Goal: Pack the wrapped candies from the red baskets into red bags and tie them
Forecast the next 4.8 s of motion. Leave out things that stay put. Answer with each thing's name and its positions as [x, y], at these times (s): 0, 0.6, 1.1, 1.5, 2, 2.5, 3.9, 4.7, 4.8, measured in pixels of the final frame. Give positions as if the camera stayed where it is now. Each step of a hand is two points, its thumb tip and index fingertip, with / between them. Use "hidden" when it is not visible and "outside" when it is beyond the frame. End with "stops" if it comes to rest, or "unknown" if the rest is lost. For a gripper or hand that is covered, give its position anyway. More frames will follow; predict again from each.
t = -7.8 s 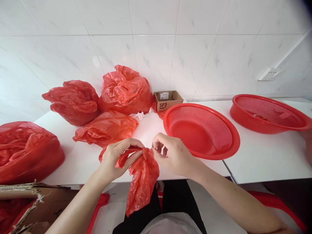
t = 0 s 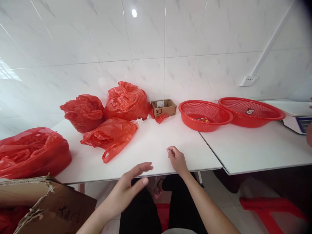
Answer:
thin red plastic bag: hidden hidden hidden hidden hidden hidden [153, 125] [157, 140] [157, 137]
flat red plastic bag with handles: [110, 135] [110, 135] [110, 135] [110, 135] [111, 135] [111, 145] [116, 134] stops
left hand: [140, 171]/[141, 165] [136, 163]/[137, 163] [140, 162]/[139, 162] [137, 162]/[138, 163] [107, 137]/[100, 138] [97, 149]/[100, 149] [110, 138]/[104, 135] [130, 136]/[130, 141] [132, 137]/[132, 140]
right hand: [168, 150]/[166, 152] [168, 150]/[169, 153] [171, 148]/[177, 158] [174, 147]/[173, 154] [167, 153]/[172, 163] [125, 138]/[122, 134] [155, 121]/[155, 123] [182, 134]/[184, 136] [186, 131]/[188, 132]

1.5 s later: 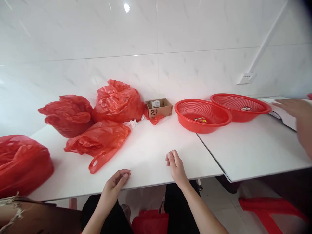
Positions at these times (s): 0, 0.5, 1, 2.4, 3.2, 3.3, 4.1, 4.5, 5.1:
thin red plastic bag: hidden hidden hidden [146, 129] [150, 145] [149, 142] [150, 148] [151, 148] [155, 147]
flat red plastic bag with handles: [100, 140] [100, 140] [98, 154] [105, 140] [102, 142] stops
left hand: [127, 173]/[129, 173] [95, 143]/[87, 144] [81, 159]/[85, 158] [97, 146]/[90, 141] [118, 143]/[119, 148] [121, 144]/[122, 147] [150, 157]/[152, 149] [126, 149]/[133, 146] [123, 143]/[126, 139]
right hand: [170, 153]/[168, 161] [162, 160]/[168, 171] [114, 144]/[111, 139] [147, 125]/[148, 127] [178, 137]/[180, 139] [182, 134]/[185, 135] [158, 149]/[156, 143] [171, 143]/[170, 135] [173, 153]/[158, 147]

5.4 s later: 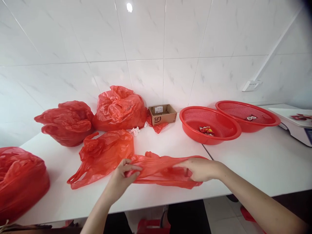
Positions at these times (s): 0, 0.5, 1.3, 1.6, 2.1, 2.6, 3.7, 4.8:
thin red plastic bag: [163, 171] [166, 174] [155, 170] [155, 172] [161, 185] hidden [161, 179] [160, 178]
red plastic basket: [210, 125] [210, 125] [210, 125] [206, 134] stops
handful of red and gold wrapped candies: [207, 131] [207, 131] hidden hidden [201, 140] [166, 164] [171, 165] [171, 165]
handful of red and white wrapped candies: hidden hidden hidden [203, 147] [203, 147] [203, 147] [194, 142] [197, 143]
left hand: [138, 171]/[139, 170] [138, 173]/[139, 156] [134, 178]/[137, 169] [137, 183]/[139, 174] [133, 182]/[135, 177] unknown
right hand: [197, 180]/[174, 171] [195, 182]/[172, 167] [199, 137]/[197, 131] [194, 135]/[190, 129] [202, 143]/[198, 133] [167, 173]/[161, 160] [196, 147]/[190, 136] [195, 140]/[191, 138]

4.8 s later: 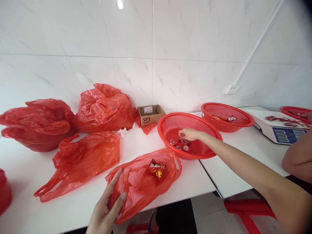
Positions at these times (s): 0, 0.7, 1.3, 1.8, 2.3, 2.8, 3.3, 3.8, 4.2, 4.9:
thin red plastic bag: [144, 182] [143, 180] [144, 182] [137, 179] [139, 175] [139, 177] [129, 184] [126, 191] [125, 190] [118, 179]
red plastic basket: [190, 135] [190, 135] [190, 135] [190, 135] [190, 135] [190, 135] [190, 135] [189, 137] [192, 132] [196, 149]
handful of red and white wrapped candies: [183, 144] [181, 143] [155, 156] [140, 176] [140, 176] [140, 176] [140, 176] [140, 176] [140, 176] hidden
small red wrapped candies: hidden hidden [174, 141] [174, 141] [172, 136] [169, 130] [116, 196] [116, 196] [116, 196] hidden
left hand: [125, 187]/[121, 169] [125, 185]/[121, 168] [128, 182]/[122, 165] [123, 184]/[122, 166] [115, 184]/[102, 167] [112, 188]/[108, 174] [87, 201]/[80, 182] [95, 202]/[90, 183] [93, 198]/[86, 183] [53, 150]/[54, 151]
right hand: [182, 140]/[179, 139] [183, 143]/[181, 141] [153, 157]/[153, 151] [154, 151]/[145, 148] unknown

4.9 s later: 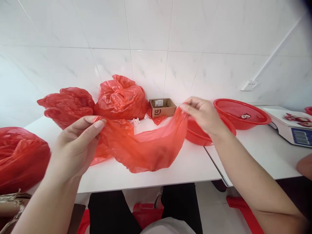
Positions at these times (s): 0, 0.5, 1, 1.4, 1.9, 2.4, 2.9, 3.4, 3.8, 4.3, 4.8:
thin red plastic bag: [146, 148] [151, 141] [149, 151] [151, 146] [151, 152] [147, 159] [156, 176] [153, 159] [151, 156] [150, 156] [151, 169]
left hand: [103, 120]/[102, 121] [164, 117]/[160, 102] [157, 109]/[155, 123] [150, 129]/[156, 131] [140, 142]/[139, 145] [131, 140]/[141, 147] [155, 147]/[149, 159] [150, 143]/[152, 142] [149, 147]/[149, 147] [149, 149]/[146, 149] [146, 148]/[145, 145]
right hand: [182, 104]/[184, 109] [160, 101]/[167, 105] [162, 118]/[161, 117] [156, 119]/[148, 117] [168, 117]/[172, 126] [160, 122]/[162, 130] [146, 130]/[149, 136] [154, 133]/[159, 134] [151, 147]/[147, 141] [151, 153]/[149, 151] [150, 150]/[149, 153]

